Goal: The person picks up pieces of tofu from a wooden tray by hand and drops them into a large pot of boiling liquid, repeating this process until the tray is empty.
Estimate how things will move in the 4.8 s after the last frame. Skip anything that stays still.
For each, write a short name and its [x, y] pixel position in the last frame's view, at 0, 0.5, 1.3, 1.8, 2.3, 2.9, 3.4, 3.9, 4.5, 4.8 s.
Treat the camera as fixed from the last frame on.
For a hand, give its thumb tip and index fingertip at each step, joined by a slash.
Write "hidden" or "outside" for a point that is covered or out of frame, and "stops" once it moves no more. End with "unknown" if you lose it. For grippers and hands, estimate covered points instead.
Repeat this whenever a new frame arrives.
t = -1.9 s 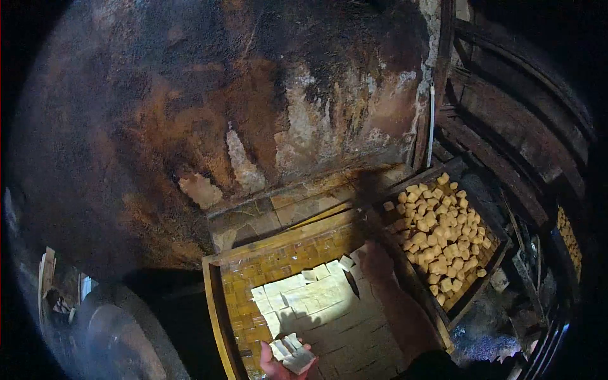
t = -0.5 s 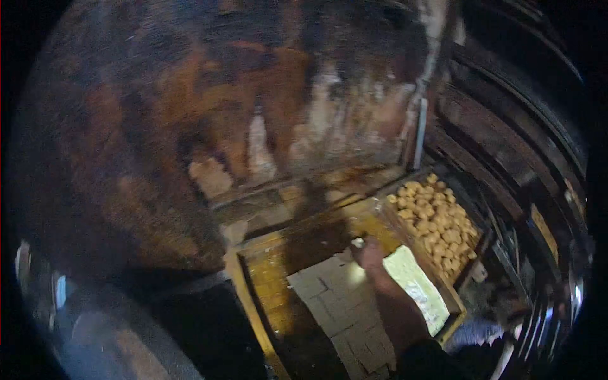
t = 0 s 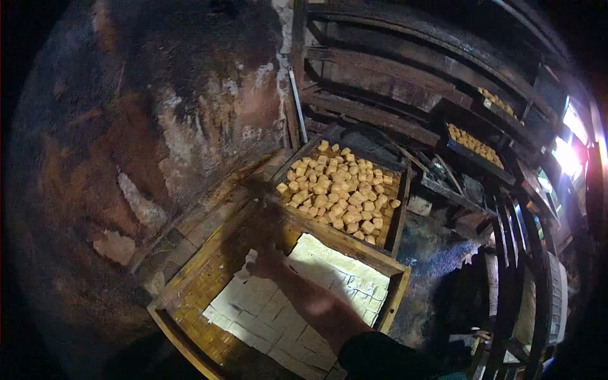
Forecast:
handful of white tofu pieces: hidden [270, 282] [297, 337] [282, 352] outside hidden hidden hidden hidden hidden
handful of white tofu pieces: hidden hidden hidden hidden [298, 258] [306, 246] [265, 327] [273, 345] [269, 355] [272, 357]

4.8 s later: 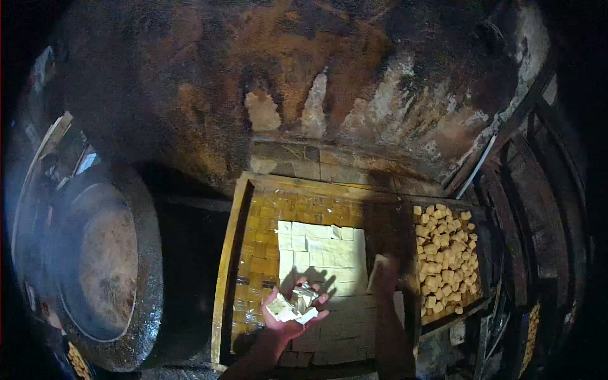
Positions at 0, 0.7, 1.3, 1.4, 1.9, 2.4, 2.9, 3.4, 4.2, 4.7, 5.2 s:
handful of white tofu pieces: [294, 305] [210, 288] [112, 277] [112, 284] hidden hidden hidden hidden hidden hidden hidden
handful of white tofu pieces: hidden hidden hidden hidden [282, 230] [289, 231] [291, 235] [289, 251] [292, 264] [294, 273] [268, 307]
left hand: [274, 284]/[306, 277] [193, 274]/[220, 258] [98, 269]/[108, 255] [100, 274]/[108, 265] [194, 307]/[174, 290] [288, 326]/[267, 308] [284, 326]/[263, 309] [283, 328]/[263, 310] [272, 330]/[259, 316] [269, 318]/[255, 309] [243, 306]/[261, 288]
right hand: [372, 262]/[378, 254] [211, 271]/[207, 254] [150, 273]/[148, 258] [182, 277]/[184, 267] [279, 268]/[282, 245] [283, 229]/[282, 217] [284, 231]/[282, 221] [285, 254]/[280, 237] [289, 269]/[284, 251] [291, 271]/[285, 259] [268, 321]/[259, 285]

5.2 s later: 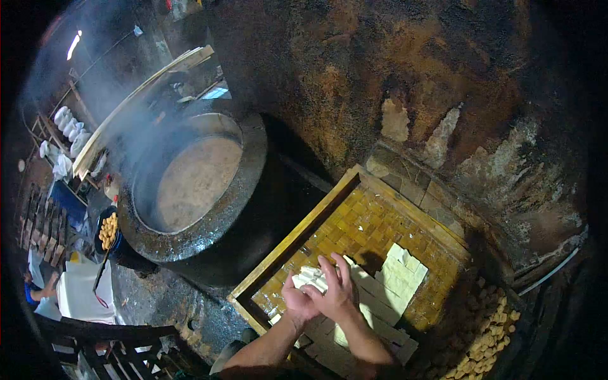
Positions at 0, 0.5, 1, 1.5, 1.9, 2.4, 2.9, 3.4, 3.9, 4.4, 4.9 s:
handful of white tofu pieces: [311, 279] [308, 294] [302, 296] [295, 297] [254, 275] [174, 196] hidden hidden hidden hidden hidden
handful of white tofu pieces: hidden hidden hidden hidden hidden hidden hidden [306, 307] [287, 330] [309, 314] [219, 271]
left hand: [292, 268]/[316, 263] [279, 278]/[311, 272] [274, 278]/[307, 277] [268, 278]/[298, 277] [228, 262]/[248, 253] [160, 184]/[174, 182] [188, 205]/[189, 200] [211, 292]/[212, 275] [275, 326]/[271, 302] [306, 326]/[319, 300] [215, 259]/[241, 245]
right hand: [303, 289]/[317, 256] [345, 261]/[356, 247] [347, 267]/[352, 258] [335, 275]/[339, 265] [320, 291]/[322, 277] [329, 290]/[336, 281] [313, 300]/[331, 293] [301, 308]/[314, 287] [294, 339]/[298, 320] [301, 321]/[309, 300] [219, 285]/[222, 224]

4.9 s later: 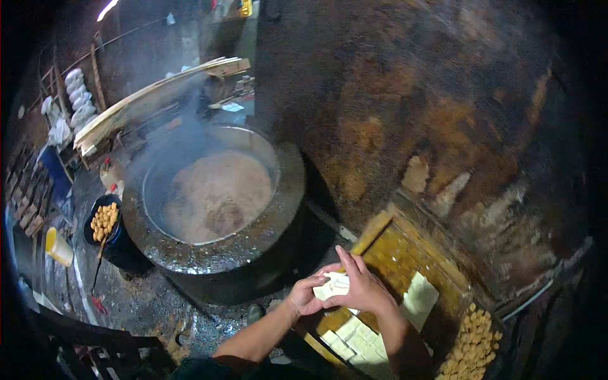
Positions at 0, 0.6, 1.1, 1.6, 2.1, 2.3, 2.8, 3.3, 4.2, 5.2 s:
handful of white tofu pieces: [333, 286] [232, 205] [186, 209] hidden hidden hidden hidden hidden hidden hidden
handful of white tofu pieces: [350, 340] [350, 340] [350, 340] [350, 340] [339, 330] [341, 328] [334, 334] [358, 326] [329, 309] [316, 314]
left hand: [324, 276]/[341, 264] [202, 203]/[209, 206] [168, 218]/[157, 207] [329, 333]/[330, 312] [339, 345]/[333, 341] [336, 340]/[330, 330] [333, 343]/[330, 330] [355, 331]/[361, 330] [324, 308]/[346, 307] [319, 310]/[343, 306]
right hand: [328, 299]/[343, 245] [226, 193]/[224, 194] [226, 204]/[231, 193] [355, 334]/[365, 318] [353, 331]/[356, 319] [354, 329]/[357, 318] [346, 347]/[348, 335] [388, 318]/[379, 317] [349, 328]/[357, 314] [362, 366]/[355, 359]

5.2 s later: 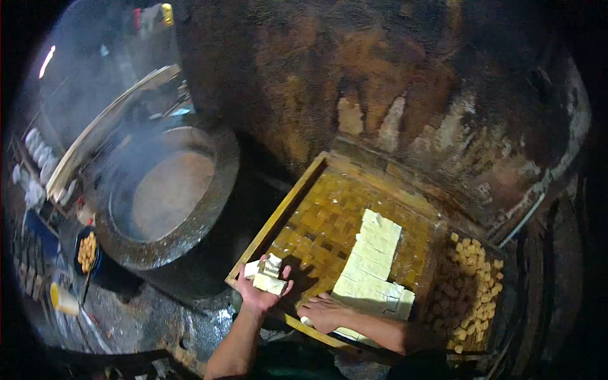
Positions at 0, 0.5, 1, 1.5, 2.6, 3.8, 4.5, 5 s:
handful of white tofu pieces: [266, 275] [306, 255] [274, 219] [176, 206] hidden hidden hidden hidden
handful of white tofu pieces: hidden hidden [395, 217] [395, 229] [377, 249] [338, 274] [330, 272] [295, 241]
left hand: [243, 262]/[266, 253] [287, 237]/[314, 237] [262, 213]/[276, 214] [173, 189]/[182, 193] [312, 232]/[325, 230] [318, 252]/[343, 260] [325, 260]/[337, 262] [297, 227]/[307, 231]
right hand: [316, 322]/[306, 314] [348, 231]/[351, 223] [388, 215]/[393, 212] [389, 225]/[392, 225] [374, 241]/[372, 236] [367, 272]/[374, 265] [392, 285]/[406, 283] [408, 286]/[416, 291]

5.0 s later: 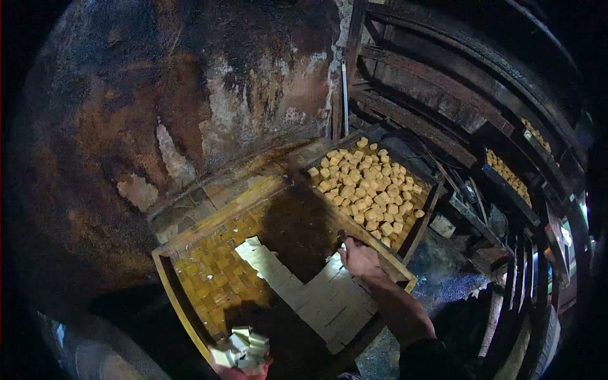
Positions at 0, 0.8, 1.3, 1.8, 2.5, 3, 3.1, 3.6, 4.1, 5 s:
handful of white tofu pieces: [342, 255] [334, 264] [327, 266] [335, 270] [348, 279] [340, 290] [337, 289] [338, 312] [331, 331] [337, 342]
left hand: [225, 342]/[233, 330] [193, 345]/[195, 338] [185, 355]/[185, 349] unknown
right hand: [341, 250]/[350, 244] [331, 268]/[342, 253] [321, 270]/[332, 257] unknown

